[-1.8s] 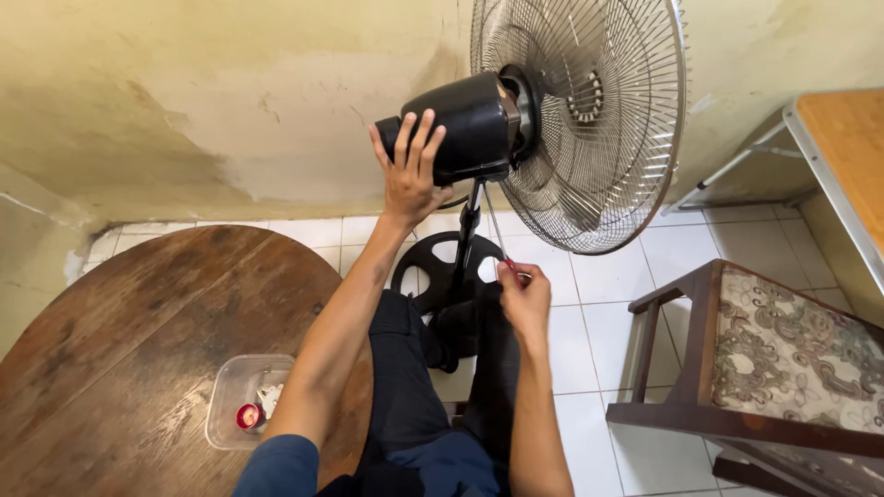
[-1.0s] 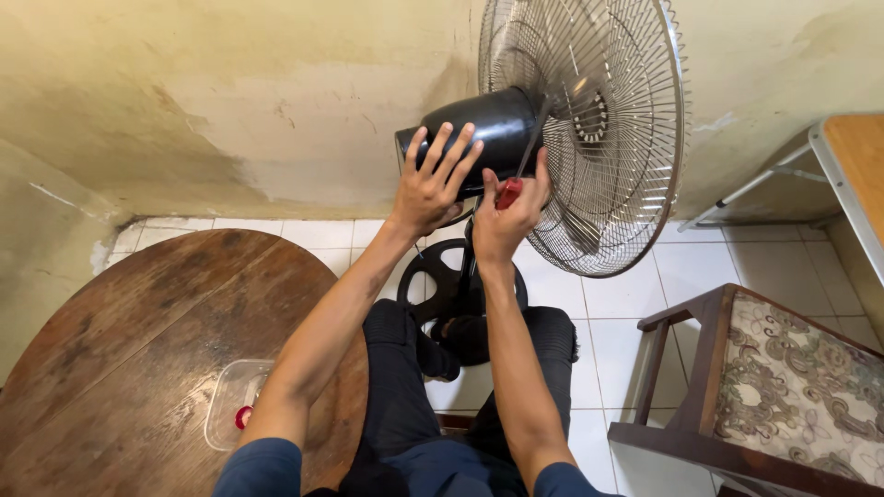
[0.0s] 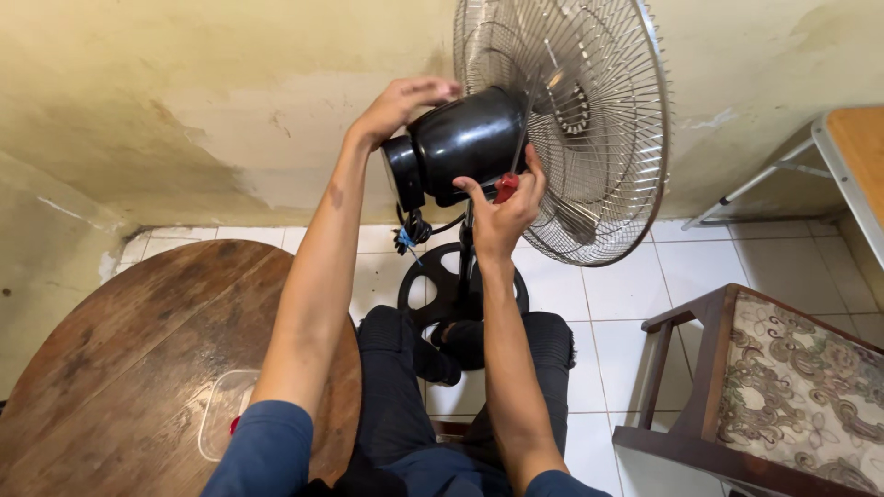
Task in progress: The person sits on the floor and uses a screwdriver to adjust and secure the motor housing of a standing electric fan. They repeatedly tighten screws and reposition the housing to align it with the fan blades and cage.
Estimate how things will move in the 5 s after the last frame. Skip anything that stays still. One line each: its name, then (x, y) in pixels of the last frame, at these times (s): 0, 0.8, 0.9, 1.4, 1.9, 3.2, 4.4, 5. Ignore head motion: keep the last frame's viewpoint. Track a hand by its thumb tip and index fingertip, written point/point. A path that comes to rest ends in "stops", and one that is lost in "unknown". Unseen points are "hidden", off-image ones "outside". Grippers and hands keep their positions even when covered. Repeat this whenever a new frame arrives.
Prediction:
red-handled screwdriver: (512, 171) (545, 150) (551, 148) (536, 165) (534, 160) (529, 176) (555, 167) (546, 180)
black fan motor housing cover: (464, 144) (469, 160) (471, 157) (475, 155) (475, 153) (477, 147) (478, 151) (475, 158)
standing fan with wire cage: (544, 119) (492, 91) (490, 87) (492, 86) (494, 86) (489, 79) (489, 83) (487, 87)
left hand: (441, 92)/(455, 86) (470, 134)/(445, 101) (475, 131)/(443, 99) (482, 131)/(448, 98) (453, 143)/(441, 116) (469, 134)/(439, 109) (479, 176)/(457, 101) (463, 183)/(432, 128)
right hand: (457, 177)/(503, 179) (490, 191)/(522, 124) (499, 186)/(525, 135) (481, 160)/(509, 180) (475, 160)/(509, 185) (482, 176)/(516, 159) (495, 202)/(524, 151) (491, 209)/(523, 173)

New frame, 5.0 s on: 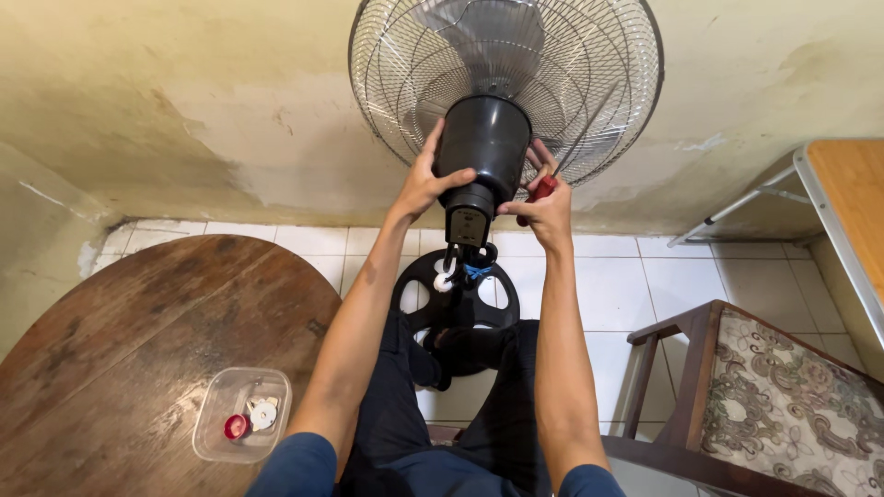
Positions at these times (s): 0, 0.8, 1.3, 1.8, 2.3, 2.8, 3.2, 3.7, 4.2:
standing fan with wire cage: (499, 83) (500, 77) (501, 81) (503, 80) (497, 82) (479, 87) (467, 87) (458, 90) (468, 86)
left hand: (469, 175)/(440, 120) (455, 175)/(445, 130) (450, 168)/(442, 133) (433, 152)/(452, 136) (453, 165)/(457, 152) (456, 170)/(465, 164) (447, 184)/(457, 174) (443, 186)/(453, 178) (446, 176)/(455, 178)
right hand: (494, 203)/(527, 170) (497, 201)/(526, 155) (494, 209)/(535, 134) (496, 214)/(535, 136) (510, 209)/(539, 178) (532, 199)/(539, 175) (529, 197)/(541, 184) (531, 199)/(516, 158) (525, 200)/(533, 175)

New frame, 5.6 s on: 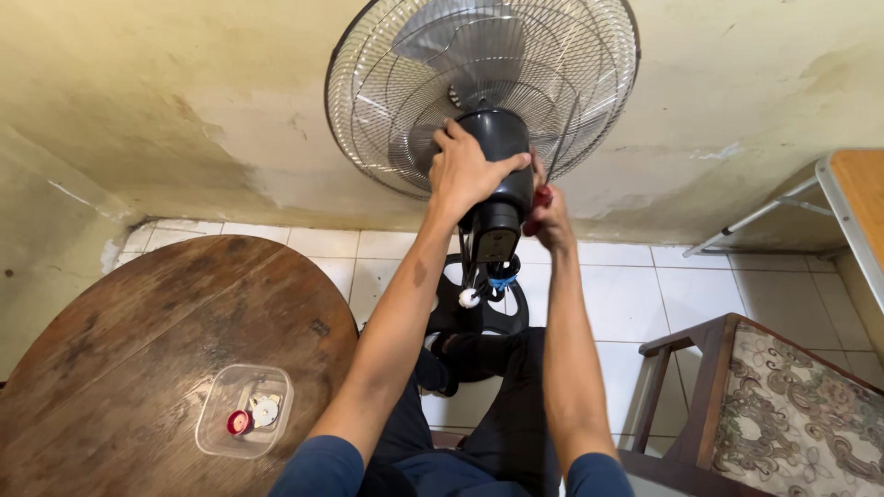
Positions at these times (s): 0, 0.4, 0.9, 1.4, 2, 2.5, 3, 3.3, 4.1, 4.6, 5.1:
red-handled screwdriver: (546, 186) (574, 140) (542, 126) (550, 124) (542, 124) (540, 120) (540, 128) (538, 131) (551, 150) stops
standing fan with wire cage: (482, 97) (483, 93) (510, 93) (517, 89) (511, 92) (510, 88) (504, 94) (501, 93) (502, 94) (498, 93) (495, 97)
left hand: (528, 160)/(442, 121) (521, 152)/(445, 121) (516, 160)/(464, 104) (519, 189)/(487, 109) (508, 192)/(493, 112) (507, 189)/(487, 112) (521, 171)/(450, 122) (514, 168)/(445, 117) (517, 166)/(449, 119) (514, 157)/(445, 120) (512, 150)/(446, 114)
right hand: (520, 199)/(525, 185) (538, 126)/(540, 132) (522, 111)/(532, 112) (531, 103)/(539, 102) (528, 109)/(531, 105) (526, 107)/(532, 105) (524, 114)/(526, 110) (520, 118)/(523, 112) (529, 132)/(534, 127) (527, 130)/(525, 135) (519, 135)/(528, 124)

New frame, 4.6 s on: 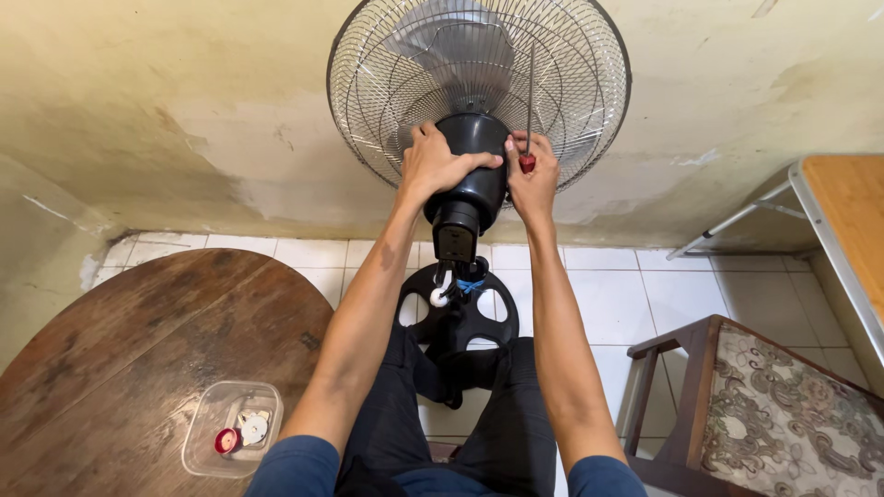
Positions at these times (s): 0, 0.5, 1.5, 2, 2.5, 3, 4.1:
red-handled screwdriver: (528, 153) (524, 158) (513, 182) stops
standing fan with wire cage: (477, 102) (474, 106) (494, 109) (497, 111) (503, 113) stops
left hand: (496, 164)/(426, 131) (493, 157)/(428, 125) (495, 151)/(435, 120) (501, 148)/(438, 112) (485, 176)/(466, 119) (473, 227)/(469, 130) (477, 201)/(456, 136)
right hand: (507, 138)/(505, 142) (499, 142)/(508, 131) (502, 160)/(503, 150) (504, 153)/(509, 150) (480, 166)/(514, 149) (482, 171)/(521, 142) (492, 165)/(512, 149)

